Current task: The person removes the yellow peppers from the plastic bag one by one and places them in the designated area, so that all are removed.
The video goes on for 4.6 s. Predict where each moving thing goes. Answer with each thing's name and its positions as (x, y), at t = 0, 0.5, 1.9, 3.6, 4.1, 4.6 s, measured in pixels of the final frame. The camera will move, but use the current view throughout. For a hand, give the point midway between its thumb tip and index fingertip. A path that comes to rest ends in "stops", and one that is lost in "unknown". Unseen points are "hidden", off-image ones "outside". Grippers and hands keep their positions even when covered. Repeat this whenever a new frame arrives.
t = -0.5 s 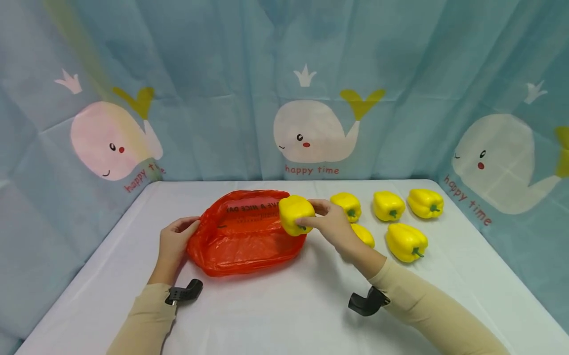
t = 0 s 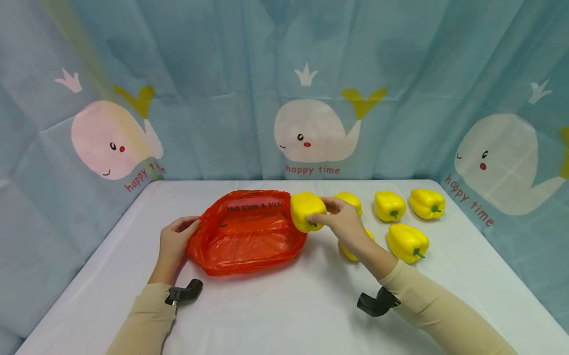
yellow bell pepper: (308, 212) (322, 211) (382, 204) hidden hidden hidden
right hand: (308, 207) (324, 206) (387, 198) unknown

